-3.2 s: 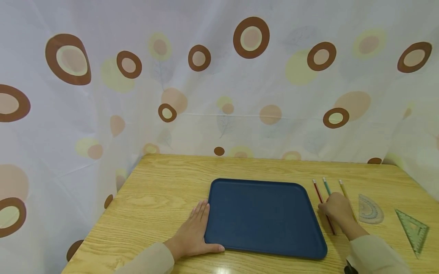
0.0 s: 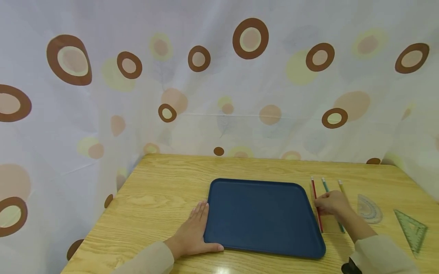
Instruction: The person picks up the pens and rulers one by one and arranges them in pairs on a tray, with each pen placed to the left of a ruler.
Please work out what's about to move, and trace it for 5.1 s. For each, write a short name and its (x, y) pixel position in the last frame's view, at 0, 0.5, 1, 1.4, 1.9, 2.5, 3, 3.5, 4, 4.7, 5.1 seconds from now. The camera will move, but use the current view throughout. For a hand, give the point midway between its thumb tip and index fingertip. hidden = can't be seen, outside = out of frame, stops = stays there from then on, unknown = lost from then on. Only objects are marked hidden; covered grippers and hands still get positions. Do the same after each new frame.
red pencil: (317, 205) (308, 206) (296, 210) (287, 211) (278, 212) (268, 212) (260, 212) (251, 211) (243, 211) (228, 210) (222, 211)
right hand: (317, 200) (308, 201) (297, 204) (290, 206) (280, 207) (271, 207) (264, 208) (255, 208) (247, 206) (232, 206) (226, 207)

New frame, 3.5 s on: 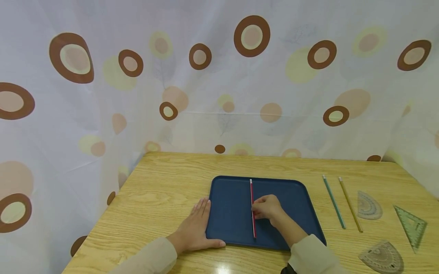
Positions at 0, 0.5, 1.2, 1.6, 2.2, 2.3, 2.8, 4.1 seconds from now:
red pencil: (252, 209) (245, 208) (229, 207) (224, 208) (220, 210) stops
right hand: (256, 205) (248, 204) (234, 203) (228, 204) (225, 206) stops

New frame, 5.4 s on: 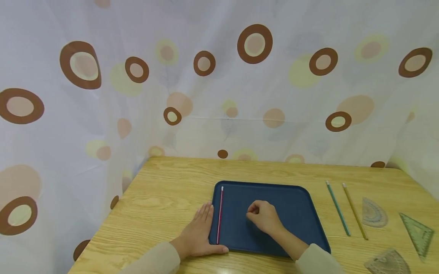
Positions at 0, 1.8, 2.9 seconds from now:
right hand: (252, 212) (305, 219) (334, 223)

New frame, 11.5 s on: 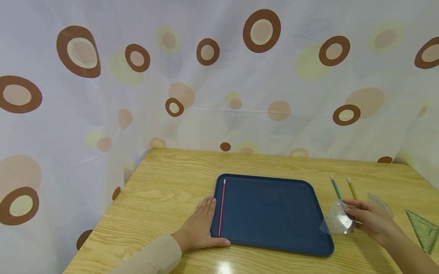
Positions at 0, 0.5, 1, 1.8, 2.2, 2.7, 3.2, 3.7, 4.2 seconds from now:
clear semicircular protractor: hidden (324, 216) (311, 213) (291, 208) (282, 208) (273, 208) (260, 207) (249, 209) (242, 208)

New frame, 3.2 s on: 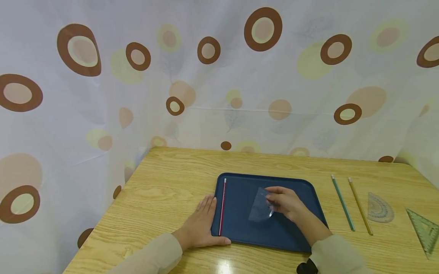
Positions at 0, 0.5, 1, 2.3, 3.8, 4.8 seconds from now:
clear semicircular protractor: (261, 206) (249, 208) (243, 207) (237, 209) stops
right hand: (268, 190) (258, 192) (251, 192) (243, 194) (239, 195) (248, 188)

